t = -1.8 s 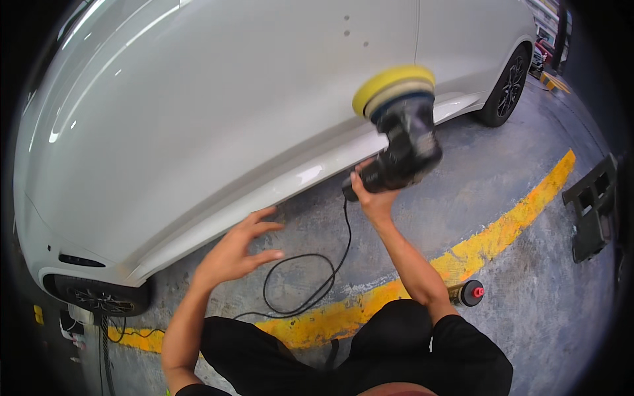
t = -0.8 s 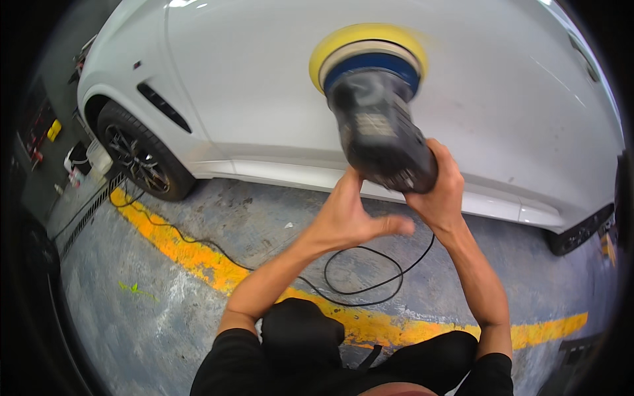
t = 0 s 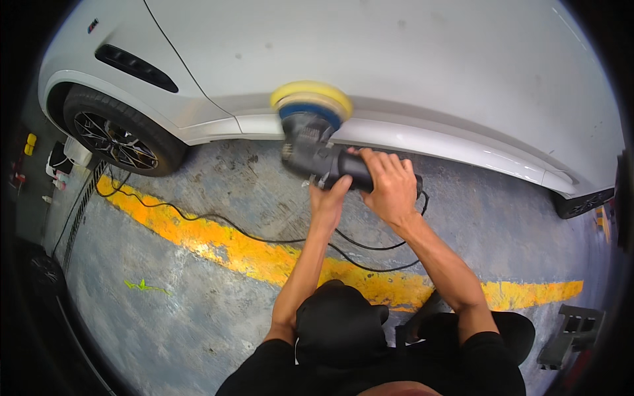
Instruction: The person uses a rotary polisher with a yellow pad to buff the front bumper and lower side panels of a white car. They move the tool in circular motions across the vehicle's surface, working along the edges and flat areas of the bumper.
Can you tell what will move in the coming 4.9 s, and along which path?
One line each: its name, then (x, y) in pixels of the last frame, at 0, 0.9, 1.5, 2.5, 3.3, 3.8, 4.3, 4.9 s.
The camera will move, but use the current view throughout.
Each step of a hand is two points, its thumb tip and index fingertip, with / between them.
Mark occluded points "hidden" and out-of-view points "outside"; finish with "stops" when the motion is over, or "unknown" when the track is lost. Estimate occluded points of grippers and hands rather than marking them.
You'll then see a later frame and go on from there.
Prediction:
black polisher with yellow pad: (317, 148) (521, 135) (522, 28) (563, 85) (576, 144) (411, 56) (206, 95) (458, 123)
left hand: (350, 185)/(335, 156) (512, 243)/(501, 134) (562, 200)/(469, 15) (578, 140)/(546, 84) (575, 188)/(567, 140) (430, 130)/(397, 89) (198, 146)/(224, 100) (476, 187)/(447, 141)
right hand: (369, 186)/(363, 154) (449, 196)/(470, 178) (416, 173)/(456, 99) (553, 153)/(556, 122) (555, 175)/(551, 154) (399, 150)/(431, 101) (250, 154)/(261, 98) (454, 190)/(470, 156)

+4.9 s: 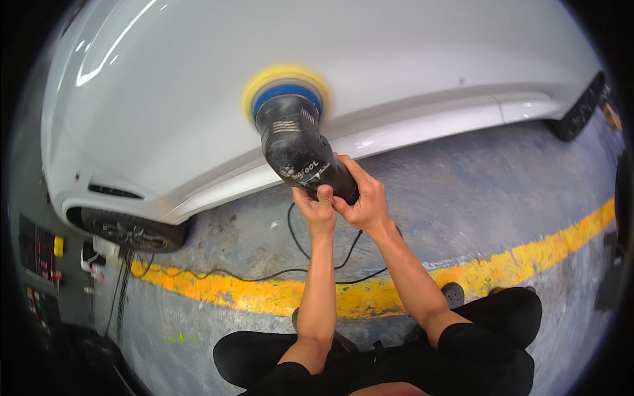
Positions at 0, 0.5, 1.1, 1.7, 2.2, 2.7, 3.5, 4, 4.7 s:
black polisher with yellow pad: (295, 139) (485, 100) (492, 129) (414, 152) (342, 162) (275, 177) (168, 204) (101, 181) (128, 108)
left hand: (327, 189)/(307, 156) (509, 148)/(478, 113) (495, 160)/(486, 121) (406, 192)/(393, 147) (335, 214)/(311, 172) (289, 222)/(275, 194) (177, 226)/(191, 199) (97, 201)/(117, 173) (131, 107)/(83, 93)
right hand: (323, 197)/(339, 155) (482, 155)/(474, 134) (456, 160)/(449, 151) (353, 185)/(353, 178) (311, 196)/(314, 187) (284, 218)/(292, 192) (191, 226)/(203, 195) (126, 201)/(137, 165) (164, 168)/(180, 130)

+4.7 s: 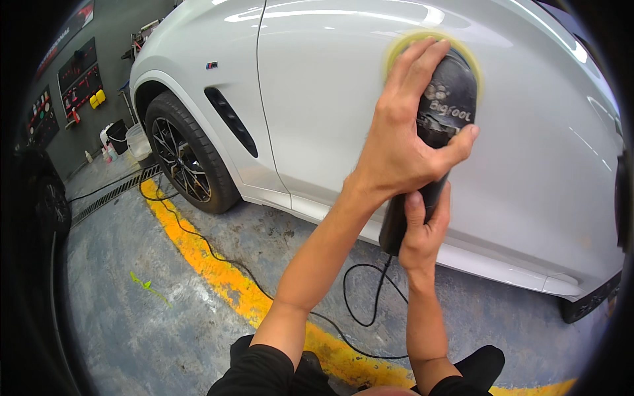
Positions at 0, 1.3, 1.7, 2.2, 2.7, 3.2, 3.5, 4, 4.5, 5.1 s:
black polisher with yellow pad: (440, 114) (306, 110) (348, 114) (401, 122) (462, 150) (504, 170) (515, 178) (519, 190) (506, 199) (489, 190)
left hand: (460, 127)/(436, 44) (269, 84)/(266, 60) (319, 86)/(313, 56) (386, 102)/(379, 63) (468, 147)/(464, 102) (516, 174)/(516, 135) (529, 183)/(532, 148) (532, 207)/(542, 176) (519, 220)/(528, 190) (502, 210)/(509, 178)
right hand: (410, 189)/(423, 166) (318, 178)/(345, 152) (355, 188)/(379, 161) (404, 206)/(418, 178) (445, 230)/(454, 205) (479, 245)/(483, 224) (489, 249)/(492, 228) (491, 259)/(497, 237) (479, 266)/(488, 244) (467, 260)/(476, 238)

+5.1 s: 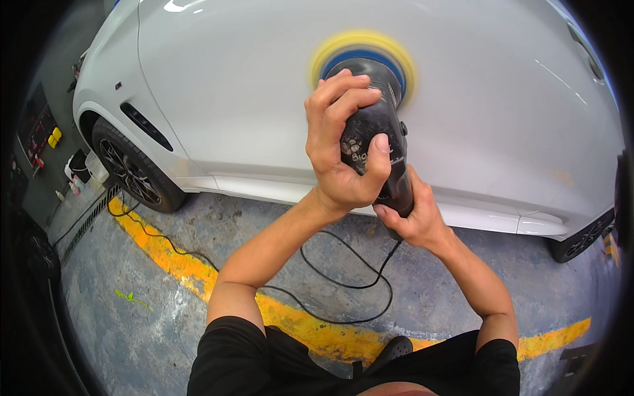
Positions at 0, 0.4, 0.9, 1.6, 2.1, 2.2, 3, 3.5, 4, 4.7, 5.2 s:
black polisher with yellow pad: (372, 121) (347, 121) (320, 121) (286, 120) (249, 126) (247, 127) (211, 134) (194, 138) (180, 141) (181, 154) (199, 167)
left hand: (381, 139)/(373, 95) (351, 137)/(340, 93) (319, 135)/(306, 93) (274, 136)/(261, 98) (232, 138)/(220, 105) (230, 138)/(218, 106) (189, 144)/(180, 114) (172, 148)/(165, 117) (158, 150)/(152, 123) (157, 163)/(155, 141) (175, 174)/(171, 154)
right hand: (375, 209)/(389, 183) (356, 207)/(371, 179) (335, 205)/(352, 177) (307, 202)/(324, 174) (276, 198)/(295, 173) (275, 198)/(293, 173) (239, 198)/(260, 163) (221, 196)/(242, 157) (203, 195)/(228, 155) (207, 200)/(228, 167) (224, 215)/(246, 184)

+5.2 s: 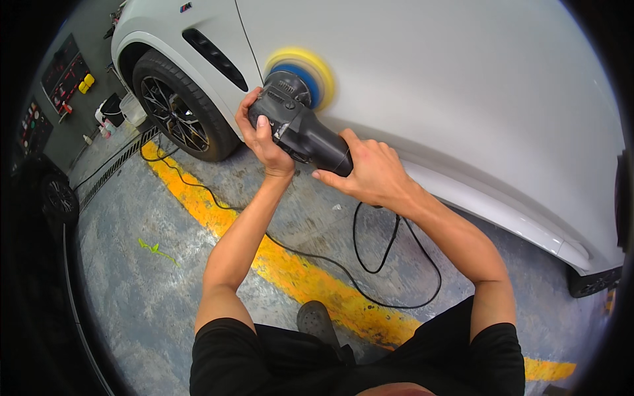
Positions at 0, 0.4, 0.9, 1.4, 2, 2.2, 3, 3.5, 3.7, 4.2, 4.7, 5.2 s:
black polisher with yellow pad: (295, 114) (316, 120) (358, 145) (405, 164) (442, 178) (453, 181) (489, 203) (469, 207) (462, 206) (444, 200) (427, 191) (404, 183)
left hand: (262, 117)/(255, 92) (283, 122)/(274, 94) (331, 149)/(314, 113) (398, 172)/(379, 132) (449, 197)/(439, 159) (467, 204)/(458, 166) (505, 240)/(487, 205) (478, 229)/(443, 202) (467, 224)/(437, 199) (444, 211)/(420, 195) (422, 202)/(402, 188) (398, 191)/(378, 180)
right hand: (319, 178)/(346, 146) (342, 186)/(366, 152) (370, 211)/(391, 178) (404, 230)/(422, 197) (431, 242)/(445, 211) (440, 247)/(451, 217) (482, 259)/(489, 227) (480, 252)/(489, 224) (476, 249)/(487, 221) (464, 243)/(477, 215) (449, 237)/(464, 207) (430, 229)/(447, 200)

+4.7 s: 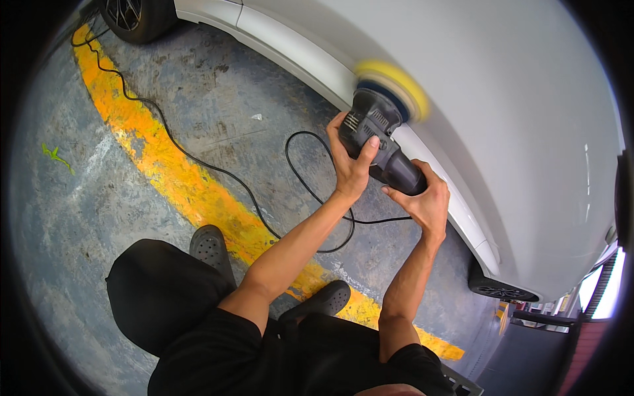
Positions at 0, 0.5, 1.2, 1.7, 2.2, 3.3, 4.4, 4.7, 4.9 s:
black polisher with yellow pad: (379, 129) (357, 109) (327, 82) (295, 60) (260, 39) (269, 44) (305, 63) (263, 41) (250, 35)
left hand: (376, 138)/(350, 115) (351, 115)/(324, 95) (313, 82)/(293, 69) (278, 57)/(266, 51) (239, 35)/(236, 34) (248, 40)/(243, 39) (289, 62)/(271, 48) (239, 38)/(237, 36) (228, 34)/(230, 32)
right hand: (388, 189)/(413, 164) (370, 173)/(398, 148) (342, 150)/(374, 124) (309, 127)/(348, 102) (275, 101)/(318, 77) (287, 110)/(329, 84) (321, 134)/(353, 107) (281, 103)/(319, 79) (269, 95)/(307, 73)

